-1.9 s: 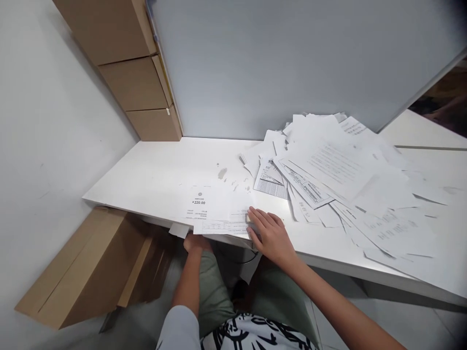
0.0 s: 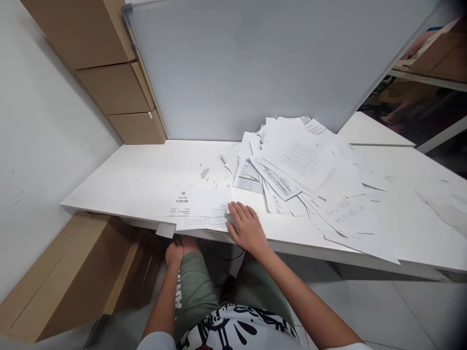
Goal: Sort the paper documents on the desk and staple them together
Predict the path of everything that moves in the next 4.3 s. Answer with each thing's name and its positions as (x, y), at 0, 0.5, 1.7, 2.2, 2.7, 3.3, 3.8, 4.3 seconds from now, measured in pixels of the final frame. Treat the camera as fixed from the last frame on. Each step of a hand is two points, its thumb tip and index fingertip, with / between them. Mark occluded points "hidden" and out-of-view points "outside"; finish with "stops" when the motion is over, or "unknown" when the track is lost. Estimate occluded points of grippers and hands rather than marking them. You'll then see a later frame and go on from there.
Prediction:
cream stapler: (228, 211) (228, 211) (228, 211) (228, 211) (256, 214) (261, 216) (270, 231) (256, 266)
white printed invoice sheet: (209, 210) (209, 210) (209, 210) (209, 210) (209, 210) (234, 201) (232, 205) (232, 205)
left hand: (178, 238)/(179, 244) (175, 235)/(179, 240) (188, 257)/(190, 254) (183, 243)/(186, 238) (186, 242)/(188, 236) (184, 239)/(185, 235) (186, 235)/(178, 228) (233, 268)/(233, 252)
right hand: (228, 221)/(228, 204) (228, 220)/(227, 203) (227, 218)/(225, 201) (228, 215)/(225, 199) (231, 212)/(228, 207) (257, 213)/(256, 209) (269, 217)/(269, 216) (255, 253)/(254, 248)

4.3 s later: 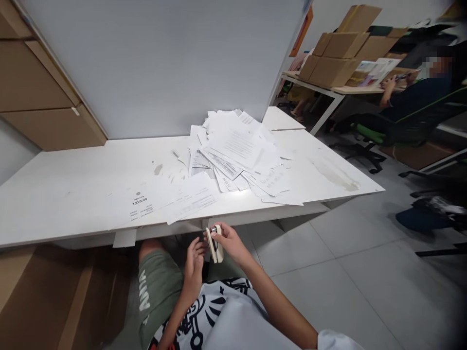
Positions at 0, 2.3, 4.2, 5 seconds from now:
cream stapler: (215, 244) (205, 269) (218, 294) (210, 297)
right hand: (211, 233)/(213, 230) (215, 277)/(201, 259) (236, 311)/(224, 264) (233, 320)/(218, 263)

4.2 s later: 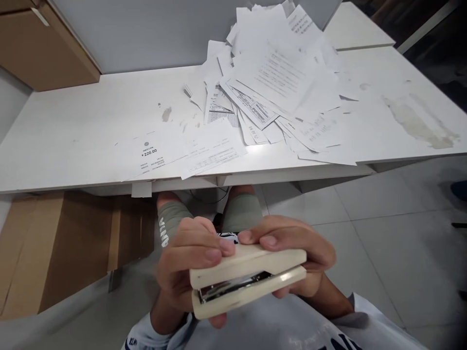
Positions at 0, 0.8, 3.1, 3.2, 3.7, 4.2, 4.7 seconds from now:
cream stapler: (248, 280) (237, 288) (236, 257) (229, 251) (187, 224) (194, 264) (217, 259)
right hand: (273, 303)/(260, 244) (268, 313)/(251, 243) (238, 275)/(222, 241) (233, 272)/(216, 238) (218, 235)/(208, 193) (236, 287)/(220, 233) (255, 286)/(242, 241)

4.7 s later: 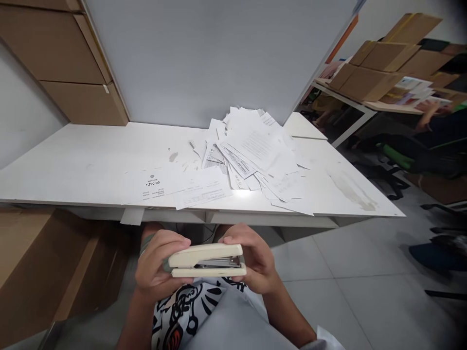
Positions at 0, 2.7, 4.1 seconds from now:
cream stapler: (207, 261) (166, 298) (225, 277)
right hand: (232, 280)/(225, 243) (195, 340)/(195, 257) (233, 297)/(220, 253)

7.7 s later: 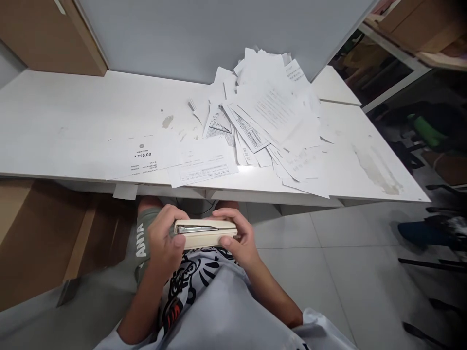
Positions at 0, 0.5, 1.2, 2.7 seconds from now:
cream stapler: (206, 233) (201, 234) (217, 250) (220, 283)
left hand: (184, 235)/(189, 230) (179, 209)/(183, 229) (200, 280)/(201, 226) (224, 334)/(219, 243)
right hand: (220, 240)/(214, 218) (204, 235)/(194, 227) (232, 274)/(214, 231) (236, 318)/(214, 261)

